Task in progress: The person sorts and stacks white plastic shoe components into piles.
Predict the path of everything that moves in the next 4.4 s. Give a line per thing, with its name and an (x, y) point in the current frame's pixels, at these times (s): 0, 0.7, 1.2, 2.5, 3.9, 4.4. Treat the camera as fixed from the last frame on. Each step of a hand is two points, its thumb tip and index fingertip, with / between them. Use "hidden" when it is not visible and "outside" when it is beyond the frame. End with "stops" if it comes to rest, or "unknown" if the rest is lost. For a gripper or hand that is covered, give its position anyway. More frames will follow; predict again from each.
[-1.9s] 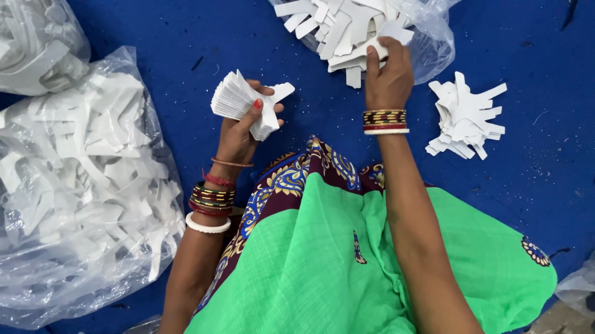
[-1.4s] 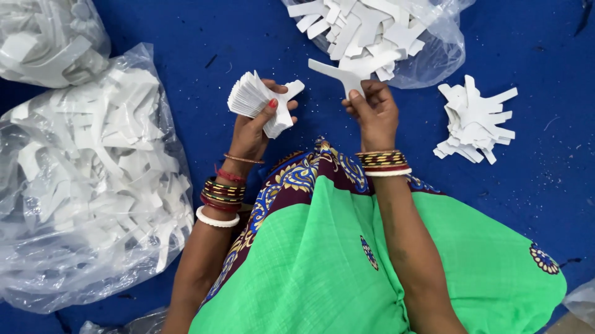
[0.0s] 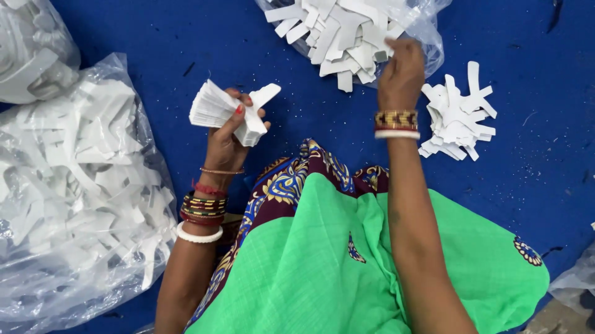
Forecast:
stack of white Y-shaped pieces: (231, 111) (241, 111) (254, 124) (227, 114) (225, 119) (233, 116)
white Y-shaped piece: hidden (302, 98) (288, 123) hidden hidden hidden
white Y-shaped piece: hidden hidden hidden hidden outside (332, 84)
left hand: (241, 109)/(238, 97) (254, 115)/(253, 95) (262, 127)/(271, 111) (237, 110)/(241, 95) (232, 113)/(238, 101) (242, 111)/(248, 96)
right hand: (395, 58)/(389, 47) (315, 101)/(311, 95) (280, 133)/(281, 122) (318, 88)/(321, 80) (373, 13)/(388, 6) (337, 80)/(328, 66)

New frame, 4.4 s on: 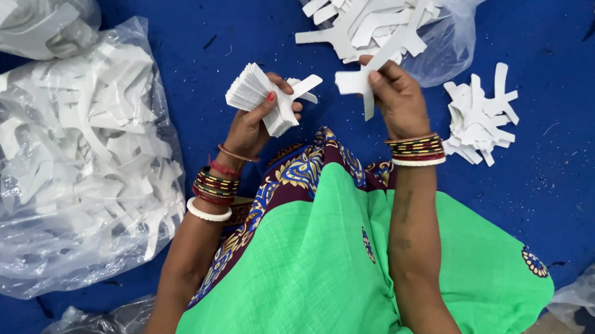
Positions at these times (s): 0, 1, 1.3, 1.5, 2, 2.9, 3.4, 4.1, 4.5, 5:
stack of white Y-shaped pieces: (263, 97) (251, 99) (253, 95) (252, 96) (256, 93) (249, 95) stops
white Y-shaped piece: (338, 36) (342, 40) (350, 50) (385, 56) (457, 85) (488, 115) (488, 115) hidden hidden hidden
white Y-shaped piece: hidden hidden hidden hidden (410, 60) (410, 60) (411, 62) (481, 106) (488, 111) (488, 111)
left hand: (274, 94)/(280, 80) (260, 93)/(266, 80) (262, 88)/(269, 74) (261, 89)/(269, 76) (263, 89)/(266, 75) (256, 91)/(260, 76) (256, 89)/(260, 74) (256, 88)/(260, 73) stops
right hand: (373, 75)/(366, 60) (340, 53)/(342, 25) (355, 54)/(359, 40) (389, 58)/(395, 45) (467, 90)/(476, 80) (399, 71)/(417, 49) (396, 73)/(410, 48) (483, 106)/(489, 95) (398, 58)/(404, 51) (363, 74)/(371, 65)

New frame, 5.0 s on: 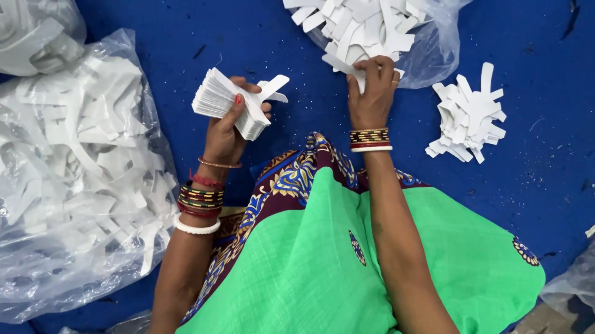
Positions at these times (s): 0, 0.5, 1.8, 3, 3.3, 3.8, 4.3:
stack of white Y-shaped pieces: (232, 102) (234, 100) (228, 100) (227, 100) (225, 99) (226, 101) (246, 106)
white Y-shaped piece: (361, 73) (488, 92) (478, 108) hidden hidden hidden hidden
white Y-shaped piece: hidden (398, 45) (398, 45) (441, 100) (476, 112) stops
white Y-shaped piece: hidden hidden hidden (395, 44) (395, 44) (402, 49) (284, 89)
left hand: (238, 96)/(243, 81) (241, 95)/(244, 78) (235, 95)/(239, 79) (233, 96)/(237, 79) (234, 94)/(237, 78) (233, 96)/(237, 79) (254, 103)/(256, 86)
right hand: (351, 76)/(358, 67) (493, 92)/(499, 90) (343, 86)/(356, 82) (474, 90)/(478, 79) (506, 122)/(525, 117) (397, 58)/(410, 39) (290, 97)/(292, 95)

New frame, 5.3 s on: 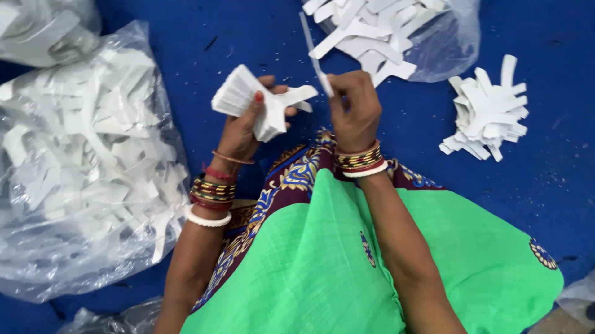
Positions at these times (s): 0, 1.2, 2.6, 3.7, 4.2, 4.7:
white Y-shaped piece: (321, 74) (272, 110) hidden hidden hidden hidden
white Y-shaped piece: (348, 30) (348, 30) (301, 100) (302, 101) (304, 101) (297, 111)
left hand: (259, 93)/(272, 81) (265, 103)/(272, 90) (266, 102)/(270, 90) (273, 109)/(283, 94) (276, 109)/(286, 86) (264, 105)/(274, 97)
right hand: (332, 84)/(338, 86) (347, 79)/(357, 91) (314, 98)/(311, 94) (290, 99)/(301, 90) (308, 94)/(305, 90) (308, 95)/(313, 89)

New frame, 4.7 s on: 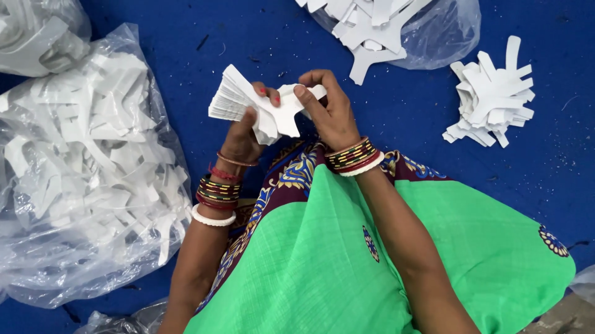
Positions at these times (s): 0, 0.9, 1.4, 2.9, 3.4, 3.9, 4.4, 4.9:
stack of white Y-shaped pieces: (251, 107) (253, 104) (239, 102) (227, 104) (253, 106) (245, 109) (236, 104) (242, 105)
white Y-shaped piece: (283, 109) (276, 106) (259, 106) hidden hidden hidden hidden hidden
white Y-shaped piece: (363, 57) (363, 57) (362, 57) (485, 87) stops
white Y-shaped piece: hidden hidden hidden (351, 36) (358, 94) hidden hidden hidden
white Y-shaped piece: hidden hidden hidden hidden (351, 73) (351, 73) (355, 75) (285, 86)
left hand: (254, 104)/(265, 95) (260, 97)/(271, 85) (248, 96)/(258, 87) (238, 94)/(240, 85) (273, 106)/(276, 91) (271, 118)/(269, 89) (252, 101)/(255, 83) (259, 99)/(262, 75)
right hand: (299, 90)/(305, 84) (321, 107)/(306, 86) (340, 72)/(346, 59) (361, 57)/(368, 29) (379, 92)/(370, 85) (284, 105)/(271, 82) (352, 90)/(366, 82) (305, 93)/(306, 95)

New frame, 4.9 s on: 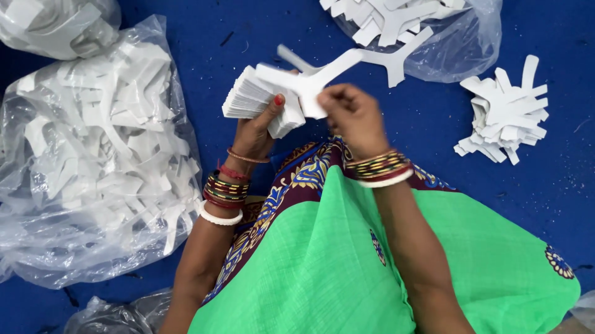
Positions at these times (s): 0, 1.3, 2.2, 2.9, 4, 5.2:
stack of white Y-shaped pieces: (263, 102) (254, 102) (267, 102) (267, 106) (268, 102) (275, 100)
white Y-shaped piece: (309, 87) (277, 98) hidden hidden hidden hidden
white Y-shaped piece: (394, 61) (394, 61) (377, 68) (293, 105) hidden hidden
white Y-shaped piece: (307, 68) (466, 103) (488, 111) stops
white Y-shaped piece: hidden hidden hidden (386, 30) (296, 99) (300, 101)
left hand: (281, 98)/(285, 75) (258, 99)/(261, 84) (280, 102)/(283, 83) (280, 106)/(282, 88) (283, 103)/(285, 84) (290, 99)/(293, 79)
right hand: (326, 96)/(326, 98) (466, 107)/(469, 98) (385, 76)/(387, 63) (376, 33)/(401, 8) (330, 80)/(335, 79) (354, 105)/(361, 82)

